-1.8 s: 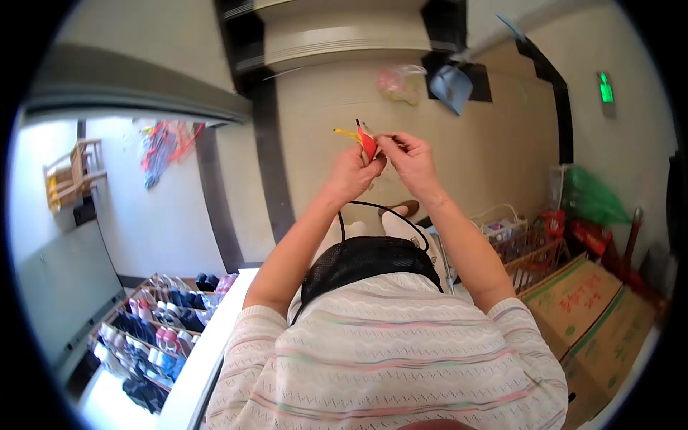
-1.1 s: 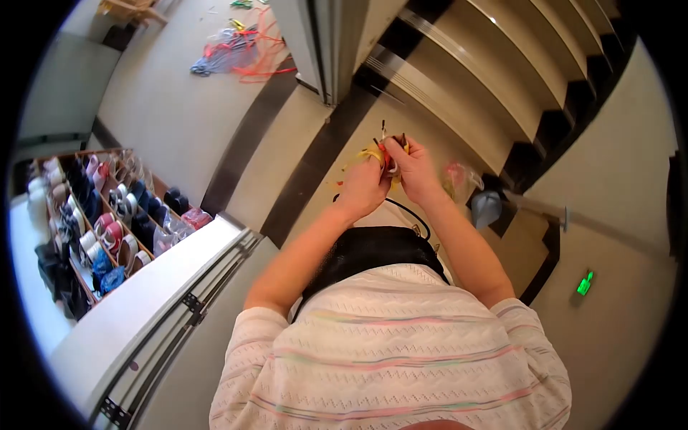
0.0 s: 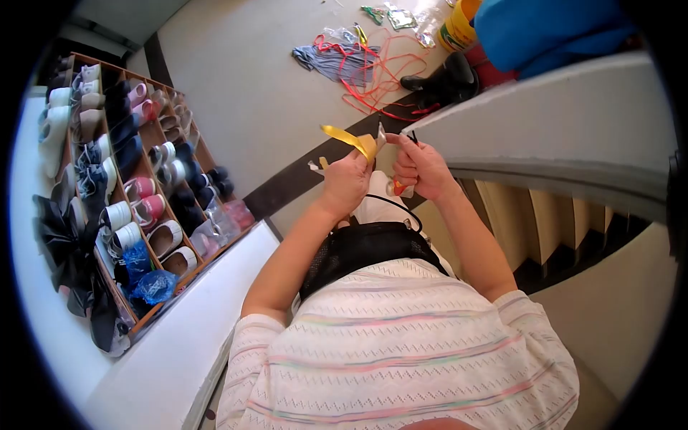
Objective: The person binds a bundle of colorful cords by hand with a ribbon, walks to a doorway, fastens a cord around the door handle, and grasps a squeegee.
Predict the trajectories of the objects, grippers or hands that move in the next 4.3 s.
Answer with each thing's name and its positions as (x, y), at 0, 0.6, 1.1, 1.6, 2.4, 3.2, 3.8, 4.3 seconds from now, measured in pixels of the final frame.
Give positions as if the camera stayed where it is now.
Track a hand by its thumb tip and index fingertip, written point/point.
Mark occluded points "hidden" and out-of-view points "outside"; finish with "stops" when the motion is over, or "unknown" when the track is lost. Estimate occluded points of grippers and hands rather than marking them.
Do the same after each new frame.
bunch of yellow, red and white ribbons: (368, 150) (334, 58) (290, 7) outside outside outside outside outside
left hand: (373, 163)/(379, 146) (329, 72)/(330, 64) (281, 15)/(285, 9) outside outside outside outside outside
right hand: (401, 136)/(388, 142) (358, 32)/(354, 33) (307, 2)/(304, 10) outside outside outside outside outside

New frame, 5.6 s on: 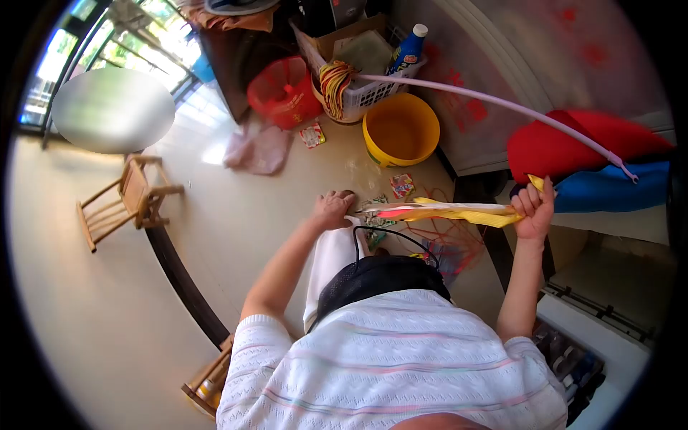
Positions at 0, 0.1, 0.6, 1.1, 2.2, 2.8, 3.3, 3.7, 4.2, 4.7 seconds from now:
bunch of yellow, red and white ribbons: (462, 213) (473, 199) (448, 213) (438, 211) (462, 328) (487, 321) (530, 324) (536, 315) (524, 294) (493, 280)
bundle of yellow and red twisted cords: (335, 84) (335, 84) (342, 78) (315, 66) (470, 287) (466, 271) (497, 312) (493, 309) (478, 291) (472, 283)
left hand: (349, 224)/(355, 197) (340, 175)/(349, 151) (357, 72)/(344, 61) (305, 69)/(315, 60) (465, 298)/(482, 283) (462, 287)/(482, 266) (488, 331)/(506, 303) (487, 340)/(509, 310) (475, 325)/(492, 302) (454, 319)/(462, 303)
right hand: (549, 177)/(542, 201) (547, 174)/(537, 197) (483, 204)/(488, 204) (481, 198)/(471, 195) (500, 308)/(491, 304) (539, 326)/(527, 329) (533, 316)/(531, 295) (534, 308)/(530, 289) (522, 290)/(508, 289) (493, 279)/(485, 275)

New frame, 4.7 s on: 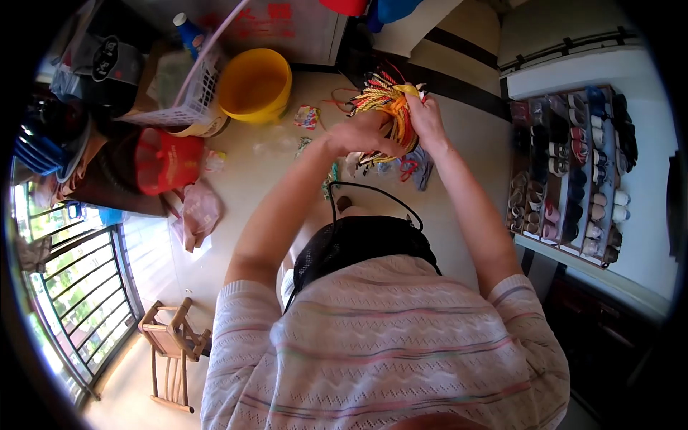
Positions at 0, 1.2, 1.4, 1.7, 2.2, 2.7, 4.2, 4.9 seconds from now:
bunch of yellow, red and white ribbons: (409, 91) (372, 129) (378, 124) (396, 116) (377, 124) (396, 117) (419, 136) (432, 103)
bundle of yellow and red twisted cords: (393, 113) (424, 102) (422, 100) (419, 101) (417, 105) (417, 105) (379, 154) (392, 143)
left hand: (400, 152)/(397, 134) (361, 149)/(363, 124) (371, 145)/(369, 114) (378, 136)/(376, 118) (355, 127)/(352, 111) (384, 125)/(379, 114) (403, 111)/(396, 124) (392, 100)/(381, 96)
right hand: (405, 90)/(398, 95) (449, 75)/(430, 71) (445, 75)/(427, 72) (443, 74)/(425, 72) (440, 78)/(423, 75) (440, 76)/(422, 72) (436, 118)/(411, 112) (424, 101)/(410, 106)

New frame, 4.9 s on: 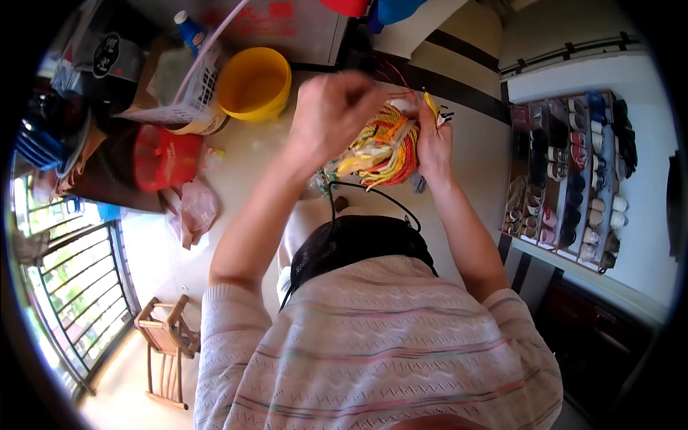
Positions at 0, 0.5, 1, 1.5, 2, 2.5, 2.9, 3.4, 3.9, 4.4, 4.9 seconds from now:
bunch of yellow, red and white ribbons: (428, 105) (424, 87) (399, 93) (400, 102) (423, 114) (487, 115) (558, 162) (406, 134) (383, 120) (375, 116) (380, 122)
bundle of yellow and red twisted cords: (387, 145) (382, 98) (375, 131) (367, 130) (367, 129) (365, 122) (320, 98) (392, 122) (367, 118) (357, 113) (364, 121)
white ribbon: hidden hidden hidden hidden hidden hidden hidden (393, 163) (374, 161) (381, 136) (380, 129)
left hand: (386, 102)/(375, 99) (411, 132)/(399, 112) (401, 145)/(404, 124) (387, 146)/(390, 122) (383, 145)/(390, 122) (367, 141)/(377, 116) (330, 114)/(335, 89) (408, 152)/(416, 126) (401, 131)/(401, 119) (385, 110)/(389, 110) (388, 134)/(397, 126)
right hand: (421, 104)/(406, 109) (421, 83)/(405, 90) (396, 92)/(392, 95) (398, 98)/(393, 90) (452, 82)/(431, 90) (609, 94)/(599, 112) (667, 176)/(657, 205) (422, 46)/(415, 68) (436, 70)/(466, 49) (383, 148)/(389, 147) (408, 137)/(402, 140)

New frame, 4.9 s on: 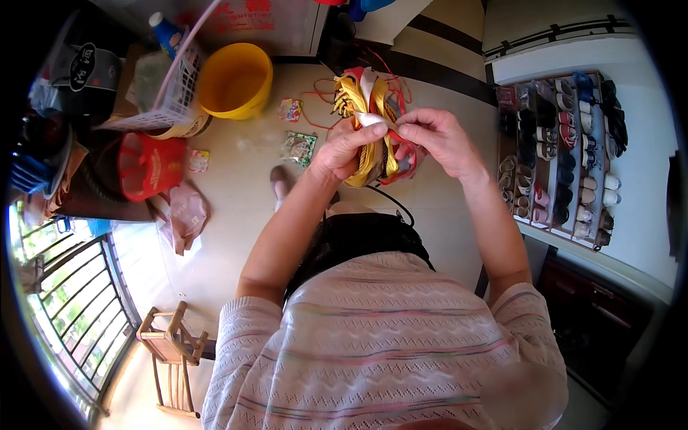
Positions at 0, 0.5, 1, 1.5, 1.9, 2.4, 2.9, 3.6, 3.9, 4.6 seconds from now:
bunch of yellow, red and white ribbons: (371, 113) (382, 120) (398, 161) (405, 143) (407, 134) (417, 257) (405, 255) (408, 260) (403, 258) (410, 263)
bundle of yellow and red twisted cords: (355, 113) (365, 117) (378, 122) (384, 128) (389, 128) (416, 225) (411, 239) (406, 241) (401, 240) (419, 244)
white ribbon: (372, 120) (391, 103) (366, 134) (393, 137) (403, 151) (409, 209) (411, 223) (413, 202) (405, 225) (413, 224)
left hand: (381, 126)/(389, 116) (396, 137)/(399, 117) (407, 150)/(412, 134) (383, 117)/(411, 126) (386, 120)/(410, 139) (426, 254)/(397, 234) (416, 222)/(423, 221) (426, 211)/(430, 224) (423, 205)/(422, 218) (433, 227)/(427, 224)
right hand: (402, 128)/(396, 131) (422, 101)/(411, 106) (394, 127)/(387, 122) (412, 139)/(406, 129) (443, 157)/(437, 160) (404, 177)/(401, 192) (439, 234)/(426, 225) (417, 177)/(419, 164) (425, 246)/(440, 227) (462, 206)/(468, 206)

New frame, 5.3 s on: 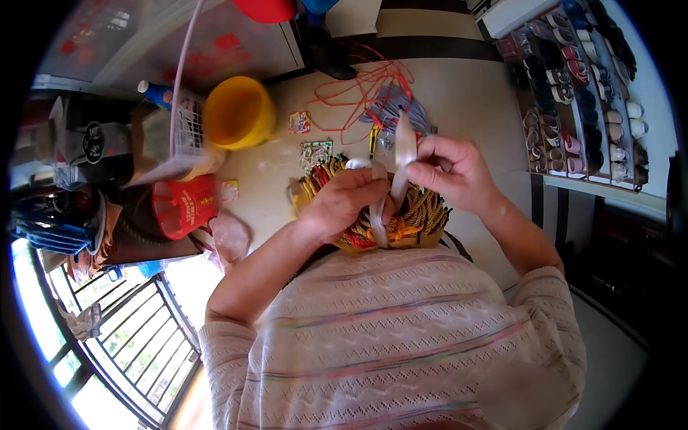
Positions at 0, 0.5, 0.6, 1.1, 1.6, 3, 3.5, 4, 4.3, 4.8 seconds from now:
bunch of yellow, red and white ribbons: (382, 243) (386, 242) (392, 241) (395, 238) (399, 238) (410, 242) (402, 243) (394, 246) (398, 245) (409, 244)
bundle of yellow and red twisted cords: (387, 218) (387, 221) (384, 217) (390, 217) (402, 220) (382, 214) (390, 219) (382, 223) (376, 227) (372, 223)
white ribbon: (387, 199) (383, 209) (385, 204) (380, 203) (396, 203) (388, 214) (376, 195) (366, 200) (368, 206) (374, 219)
left hand: (390, 191)/(397, 202) (398, 191)/(405, 208) (400, 206)/(405, 213) (390, 213)/(392, 207) (405, 198)/(398, 192) (381, 246)/(372, 263) (384, 207)/(387, 203) (369, 206)/(378, 206) (370, 202)/(376, 197) (374, 221)/(374, 207)
right hand: (406, 176)/(409, 169) (410, 200)/(411, 197) (418, 211)/(415, 204) (404, 219)/(404, 212) (414, 213)/(404, 209) (390, 164)/(386, 165) (373, 195)/(367, 195) (390, 198)/(386, 190) (390, 220)/(388, 214) (392, 222)/(388, 213)

